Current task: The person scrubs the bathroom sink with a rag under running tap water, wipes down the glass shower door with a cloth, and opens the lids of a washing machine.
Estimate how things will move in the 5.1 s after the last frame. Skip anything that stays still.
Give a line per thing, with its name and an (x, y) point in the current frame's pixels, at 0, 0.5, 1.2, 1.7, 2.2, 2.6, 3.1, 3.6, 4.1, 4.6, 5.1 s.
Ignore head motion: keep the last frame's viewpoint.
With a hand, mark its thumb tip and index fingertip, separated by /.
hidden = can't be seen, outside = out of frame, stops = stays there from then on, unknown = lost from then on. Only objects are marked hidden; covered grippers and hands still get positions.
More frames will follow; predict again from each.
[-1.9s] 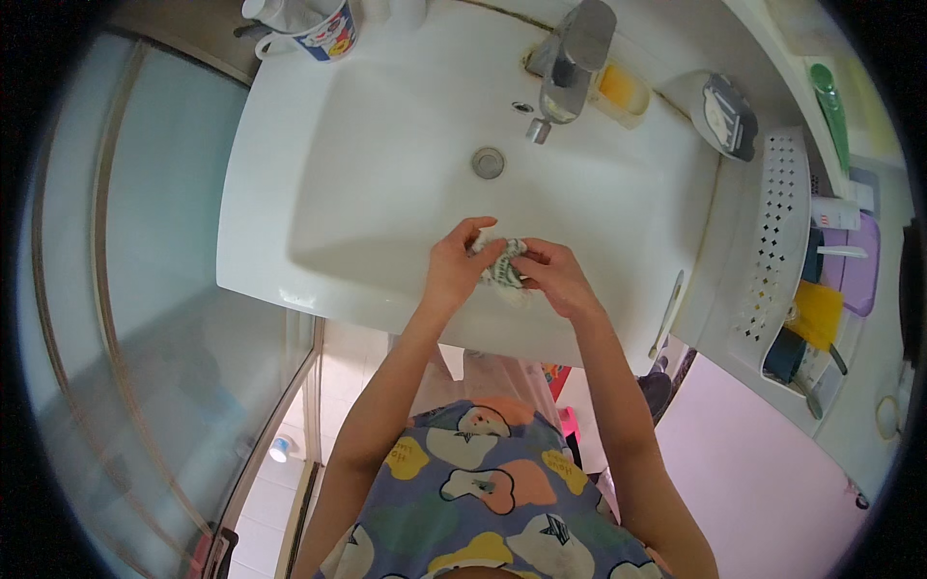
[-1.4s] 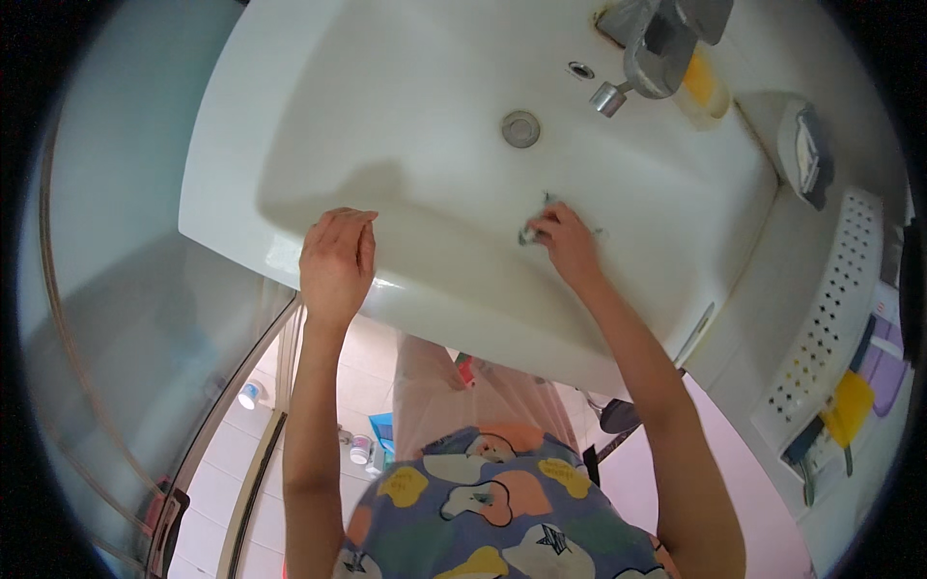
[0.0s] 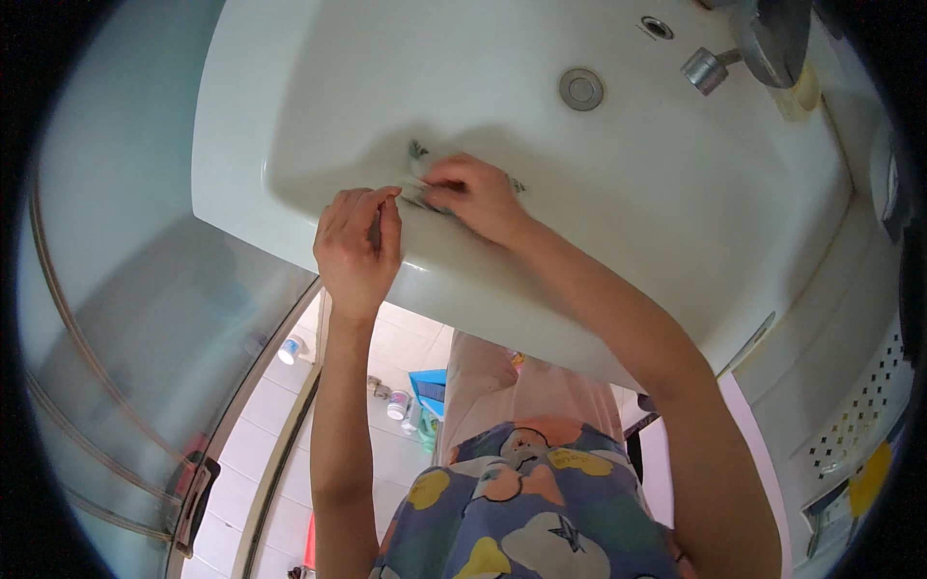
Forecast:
small green and white patterned rag: (424, 179) (469, 159) (595, 106) (638, 97) (641, 96) (641, 102) (572, 34) (625, 71) (521, 135) (447, 59) (372, 68)
left hand: (387, 206)/(393, 196) (382, 216)/(390, 206) (391, 217)/(396, 206) (397, 214)/(402, 202) (405, 212)/(408, 203) (412, 204)/(413, 198) (411, 214)/(409, 208) (423, 204)/(417, 196) (419, 212)/(417, 206) (399, 217)/(403, 211) unknown
right hand: (427, 196)/(428, 180) (454, 161)/(448, 153) (568, 126)/(569, 107) (641, 126)/(635, 112) (641, 121)/(643, 113) (641, 126)/(642, 117) (581, 63)/(563, 51) (628, 72)/(621, 64) (519, 134)/(518, 119) (441, 85)/(441, 81) (375, 80)/(368, 69)

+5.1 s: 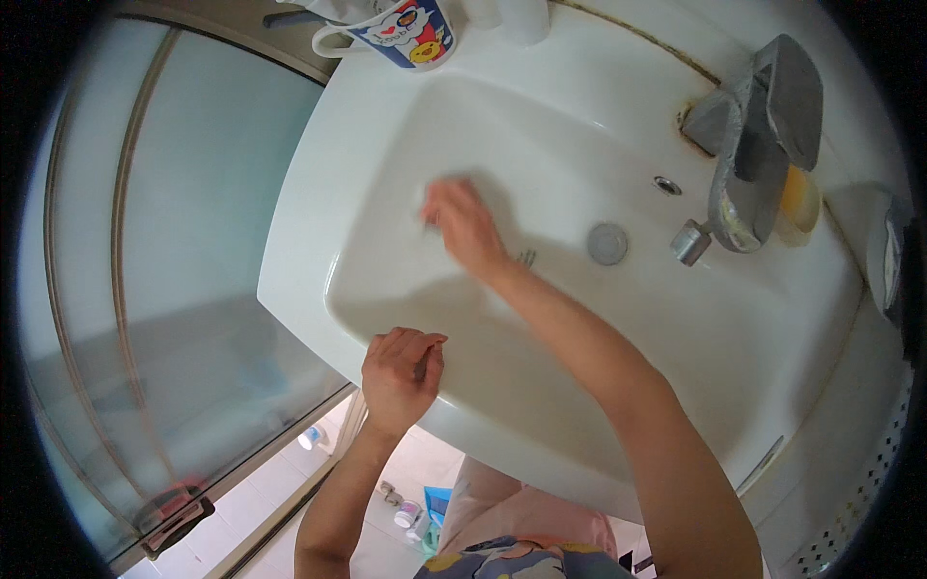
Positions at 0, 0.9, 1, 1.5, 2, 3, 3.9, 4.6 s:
small green and white patterned rag: (432, 206) (661, 298) (669, 267) (612, 314) (633, 312) (628, 312) (718, 349) (628, 282)
right hand: (433, 217)/(428, 206) (665, 299)/(669, 291) (663, 267)/(669, 261) (622, 323)/(620, 312) (650, 311)/(651, 305) (625, 323)/(626, 314) (715, 354)/(723, 358) (631, 317)/(628, 307)

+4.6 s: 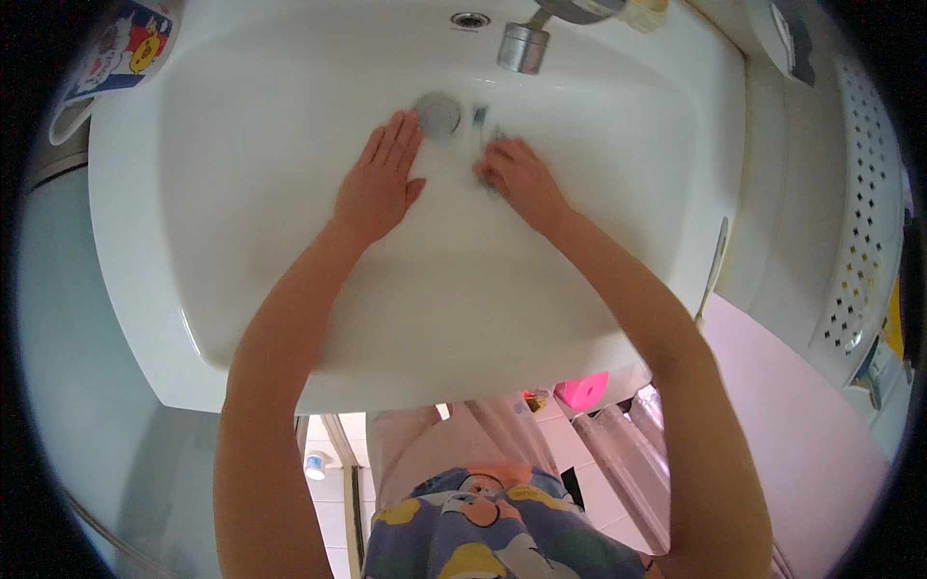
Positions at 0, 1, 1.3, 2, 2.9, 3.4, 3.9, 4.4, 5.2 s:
small green and white patterned rag: (485, 142) (319, 150) (425, 125) (444, 57) (432, 62) (296, 74) (513, 75) (556, 85) (464, 93)
left hand: (421, 178)/(416, 129) (248, 277)/(252, 229) (272, 276)/(274, 220) (282, 260)/(279, 209) (288, 245)/(291, 210) (294, 256)/(301, 217) (296, 259)/(302, 218) (290, 255)/(291, 215) (297, 251)/(297, 211)
right hand: (507, 175)/(497, 166) (348, 168)/(336, 162) (439, 121)/(430, 109) (447, 71)/(424, 63) (456, 72)/(440, 65) (325, 80)/(298, 67) (525, 73)/(506, 63) (568, 86)/(555, 77) (473, 106)/(443, 89)

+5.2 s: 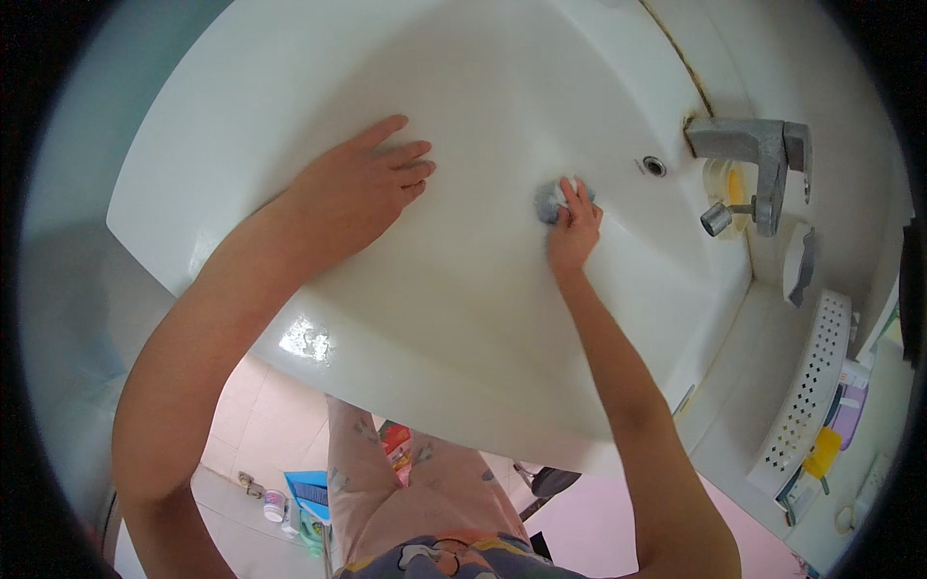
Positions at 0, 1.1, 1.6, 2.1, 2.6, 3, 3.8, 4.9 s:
small green and white patterned rag: (559, 200) (461, 179) (507, 147) (453, 285) (488, 247) (582, 241) (494, 309) (578, 243)
left hand: (380, 214)/(409, 182) (321, 133)/(375, 114) (327, 135)/(382, 113) (303, 113)/(371, 77) (449, 255)/(492, 237) (559, 263)/(591, 249) (469, 301)/(499, 313) (559, 266)/(584, 240)
right hand: (556, 213)/(549, 186) (467, 202)/(458, 171) (498, 161)/(513, 128) (474, 297)/(445, 286) (517, 324)/(521, 290) (574, 418)/(574, 407) (568, 408)/(569, 402) (585, 409)/(579, 405)

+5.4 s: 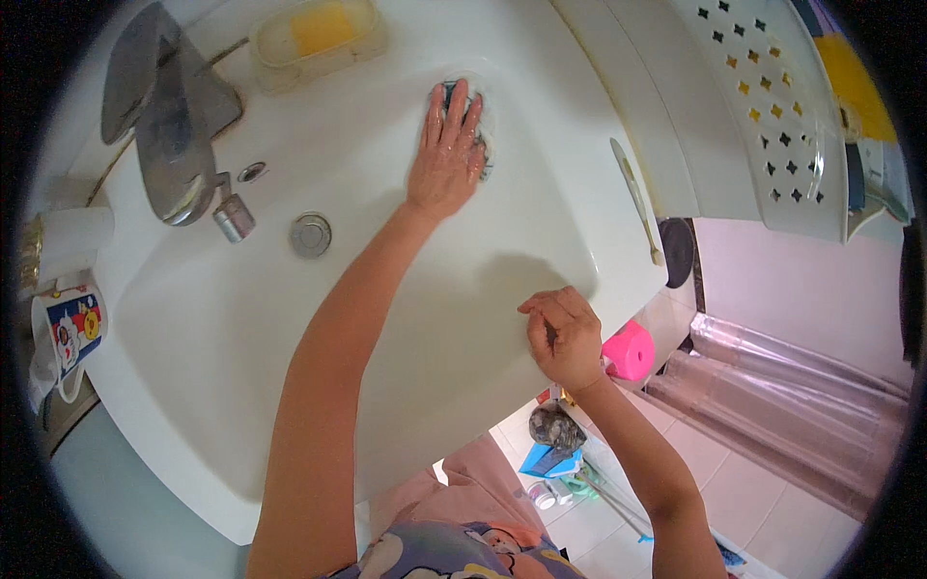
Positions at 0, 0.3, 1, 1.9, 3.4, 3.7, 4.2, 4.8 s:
small green and white patterned rag: (462, 122) (537, 227) (391, 168) (395, 362) (320, 348) (325, 356) (297, 229) (325, 360)
left hand: (485, 153)/(481, 106) (522, 269)/(547, 238) (412, 199)/(406, 157) (422, 407)/(433, 369) (331, 359)/(330, 332) (295, 382)/(277, 352) (264, 449)/(258, 436) (277, 443)/(274, 432)
right hand: (536, 314)/(530, 310) (566, 294)/(565, 276) (567, 289)/(561, 278) (561, 283)/(555, 275) (441, 307)/(428, 296) (339, 343)/(322, 327) (309, 233)/(286, 221) (360, 348)/(339, 363)

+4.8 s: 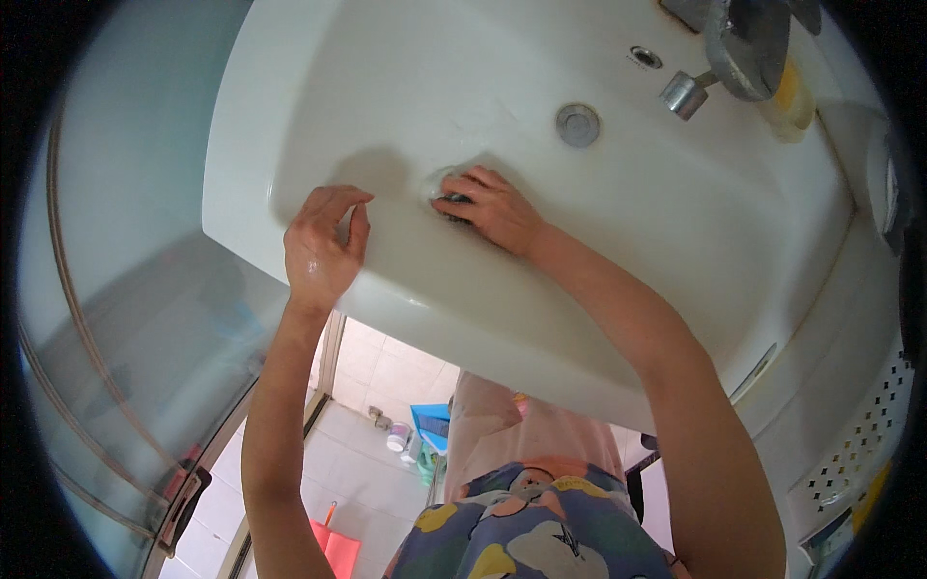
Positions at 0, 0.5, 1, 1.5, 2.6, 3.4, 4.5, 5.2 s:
small green and white patterned rag: (450, 195) (446, 176) (637, 152) (619, 140) (515, 220) (487, 63) (649, 225) (670, 231)
left hand: (354, 204)/(364, 194) (364, 210)/(374, 198) (360, 210)/(369, 201) (355, 215)/(363, 206) (356, 219)/(363, 212) (383, 234)/(389, 223) (659, 180)/(686, 167) (766, 85)/(762, 49)
right hand: (484, 221)/(457, 210) (462, 186)/(432, 175) (631, 167)/(630, 131) (621, 159)/(621, 126) (525, 226)/(496, 209) (492, 89)/(496, 55) (668, 199)/(644, 188) (685, 196)/(665, 191)

